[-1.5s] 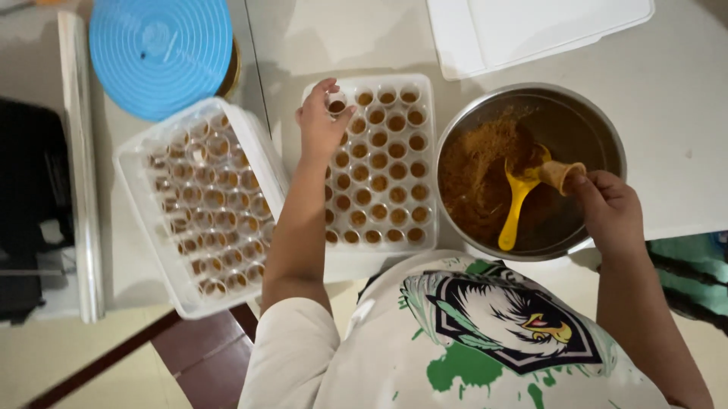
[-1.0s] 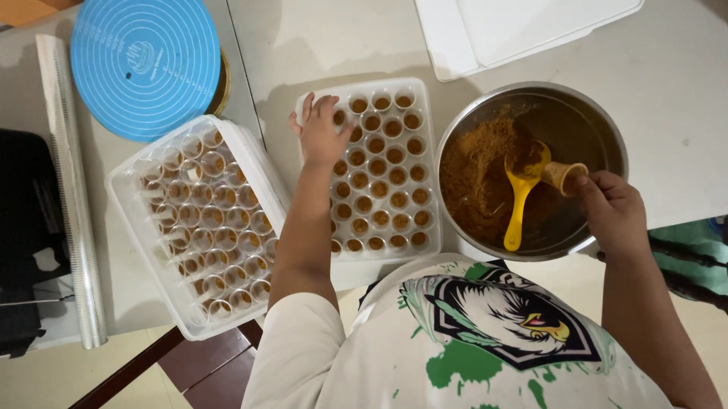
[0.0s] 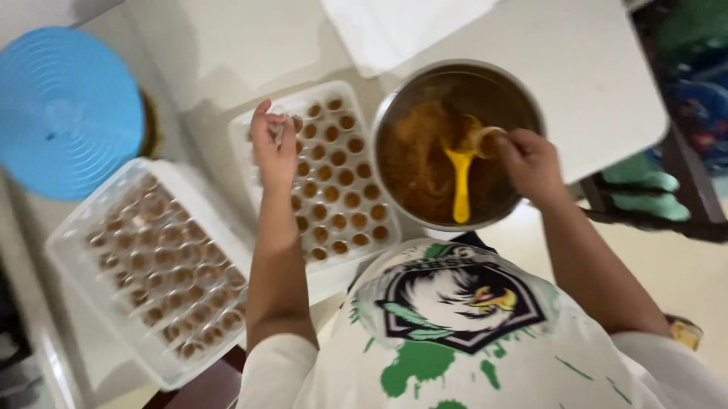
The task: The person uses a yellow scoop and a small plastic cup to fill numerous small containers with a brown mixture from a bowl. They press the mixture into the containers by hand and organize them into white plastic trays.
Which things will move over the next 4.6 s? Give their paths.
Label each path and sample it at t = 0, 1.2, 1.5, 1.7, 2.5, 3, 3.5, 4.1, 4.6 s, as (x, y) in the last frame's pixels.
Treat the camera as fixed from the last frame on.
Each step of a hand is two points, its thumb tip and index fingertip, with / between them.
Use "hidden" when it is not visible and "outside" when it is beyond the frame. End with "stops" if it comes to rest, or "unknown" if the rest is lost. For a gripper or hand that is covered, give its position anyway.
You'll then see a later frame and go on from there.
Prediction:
powder-coated small plastic scooping cup: (487, 142) (471, 140) (470, 144) (474, 142) (484, 127) (459, 169) (448, 164) (480, 123) (492, 136)
small clear plastic cup: (276, 128) (465, 168) (468, 170) (467, 170) (459, 164) (452, 174) (444, 172) (309, 120) (290, 105)
left hand: (289, 120)/(280, 119) (474, 180)/(450, 133) (476, 182)/(451, 133) (473, 183)/(447, 135) (463, 175)/(437, 138) (463, 182)/(454, 141) (438, 174)/(449, 146) (325, 122)/(302, 114) (302, 115)/(287, 110)
right hand: (501, 143)/(501, 146) (479, 156)/(495, 159) (478, 161)/(494, 164) (483, 157)/(499, 161) (510, 131)/(509, 147) (469, 165)/(474, 165) (457, 159)/(459, 159) (495, 122)/(493, 134) (505, 137)/(508, 141)

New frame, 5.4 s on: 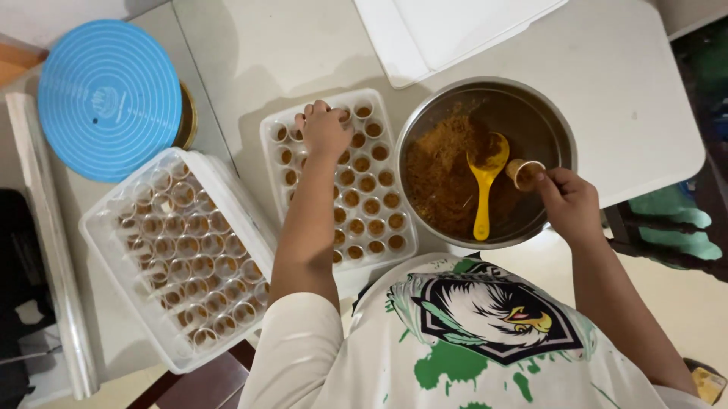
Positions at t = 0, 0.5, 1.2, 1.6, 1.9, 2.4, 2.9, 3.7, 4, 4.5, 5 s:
powder-coated small plastic scooping cup: (524, 174) (499, 161) (485, 155) (477, 152) (507, 142) (512, 151) (509, 158) (508, 164) stops
small clear plastic cup: (341, 115) (327, 117) (380, 168) (410, 175) (447, 171) (487, 177) (488, 183) (492, 191) stops
left hand: (348, 132)/(347, 119) (338, 114)/(333, 109) (395, 181)/(368, 157) (423, 187)/(398, 157) (457, 184)/(442, 149) (493, 197)/(477, 152) (496, 202)/(477, 154) (498, 207)/(483, 160) stops
right hand: (539, 176)/(539, 182) (508, 163)/(512, 158) (440, 181)/(443, 179) (484, 158)/(491, 158) (521, 144)/(524, 148) (517, 168)/(531, 177) (517, 172)/(530, 185) (512, 183)/(530, 187) (511, 183)/(529, 185) (512, 182)/(531, 189) (516, 185)/(533, 192)

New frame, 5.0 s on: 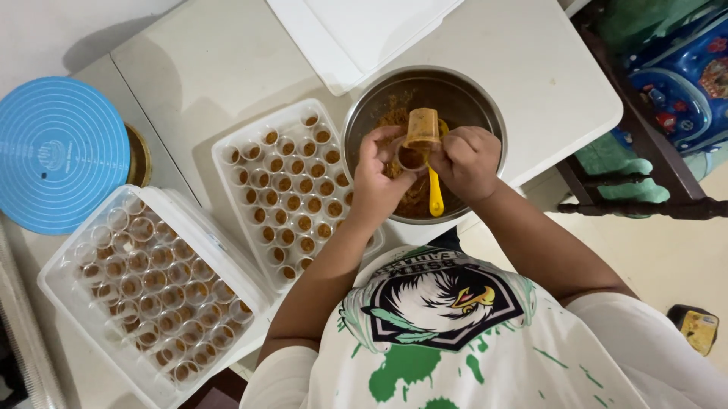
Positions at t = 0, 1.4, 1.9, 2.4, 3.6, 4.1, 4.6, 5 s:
powder-coated small plastic scooping cup: (423, 128) (411, 165) (435, 128) (458, 145) (450, 133) (396, 163) (399, 169) (420, 142)
small clear plastic cup: (412, 157) (384, 172) (322, 138) (262, 99) hidden (282, 98) stops
small clear plastic cup: (311, 119) (311, 119) (311, 119) (311, 119) (300, 93) (296, 117) (324, 130) (369, 146)
left hand: (423, 170)/(396, 130) (406, 178)/(408, 138) (378, 153)/(359, 133) (300, 119)/(288, 118) (297, 107)/(297, 99) (309, 124)/(301, 124) (339, 146)/(315, 121) (378, 163)/(361, 128)
right hand: (432, 145)/(446, 148) (419, 161)/(419, 158) (457, 126)/(449, 134) (473, 142)/(477, 162) (460, 130)/(461, 138) (411, 166)/(414, 163) (408, 167)/(415, 163) (431, 141)/(436, 143)

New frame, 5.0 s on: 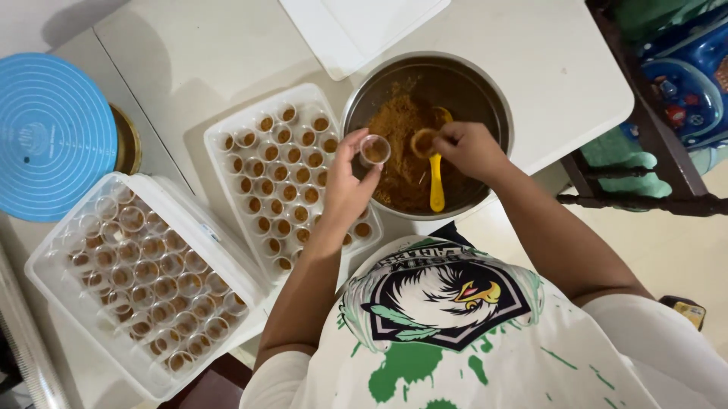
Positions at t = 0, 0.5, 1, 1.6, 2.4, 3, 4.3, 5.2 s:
powder-coated small plastic scooping cup: (424, 143) (438, 118) (431, 126) (432, 131) (428, 131) (429, 132) (428, 138) (434, 135)
small clear plastic cup: (374, 150) (412, 154) (417, 157) (416, 160) (419, 163) (419, 164) (422, 168) (425, 171)
left hand: (382, 166)/(365, 130) (420, 172)/(407, 140) (425, 172)/(415, 142) (424, 174)/(417, 145) (427, 176)/(418, 146) (427, 176)/(418, 146) (433, 180)/(422, 153) (433, 185)/(423, 157)
right hand: (436, 143)/(440, 144) (452, 125)/(455, 132) (442, 140)/(451, 145) (439, 146)/(454, 151) (438, 145)/(451, 147) (439, 151)/(450, 147) (438, 153)/(452, 154) (442, 153)/(456, 153)

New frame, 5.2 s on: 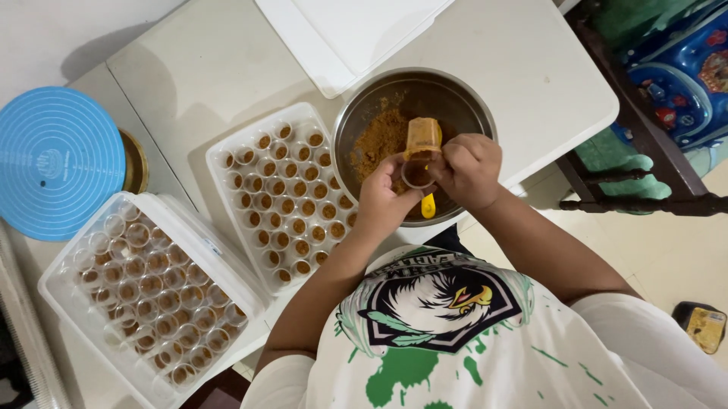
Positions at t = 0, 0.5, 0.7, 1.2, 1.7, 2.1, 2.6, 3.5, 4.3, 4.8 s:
powder-coated small plastic scooping cup: (423, 137) (425, 141) (423, 141) (420, 140) (427, 130) (411, 168) (404, 168) (452, 130) (455, 149) (454, 138)
small clear plastic cup: (417, 173) (415, 172) (415, 171) (414, 171) (406, 164) (399, 170) (394, 169) (342, 146) (302, 108) (306, 119)
left hand: (426, 187)/(415, 159) (425, 184)/(414, 154) (427, 182)/(414, 153) (427, 182)/(414, 153) (414, 177)/(408, 152) (411, 183)/(405, 152) (396, 181)/(399, 148) (356, 152)/(339, 154) (299, 118)/(301, 113) (283, 128)/(277, 113)
right hand: (433, 154)/(445, 154) (434, 156)/(448, 159) (432, 156)/(445, 157) (429, 155)/(442, 155) (443, 136)/(451, 150) (423, 166)/(424, 171) (412, 163)/(414, 164) (468, 126)/(467, 143) (469, 144)/(468, 157) (465, 135)/(472, 144)

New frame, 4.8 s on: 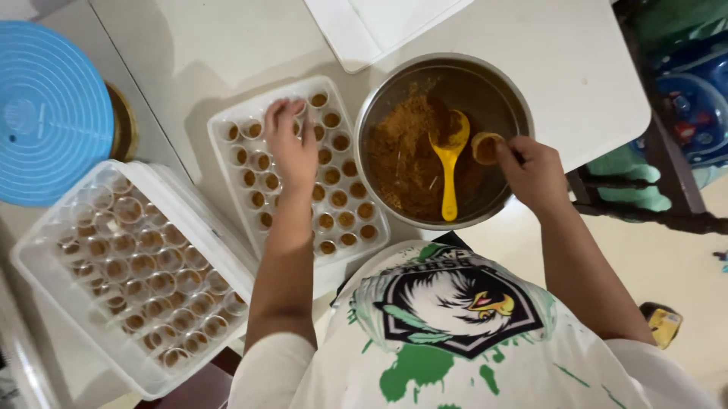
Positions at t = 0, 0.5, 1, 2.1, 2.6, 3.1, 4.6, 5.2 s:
powder-coated small plastic scooping cup: (487, 149) (472, 156) (471, 165) (437, 188) (428, 180) (428, 189) (426, 190) (433, 190)
left hand: (306, 118)/(302, 102) (430, 166)/(435, 156) (429, 170)/(431, 153) (388, 195)/(383, 191) (389, 178)/(380, 180) (379, 189)/(373, 187) (388, 194)/(373, 195) (404, 197)/(392, 197)
right hand: (499, 148)/(504, 157) (482, 151)/(490, 150) (478, 160)/(490, 159) (449, 186)/(445, 182) (439, 181)/(437, 176) (440, 189)/(439, 186) (437, 191)/(436, 185) (442, 191)/(442, 185)

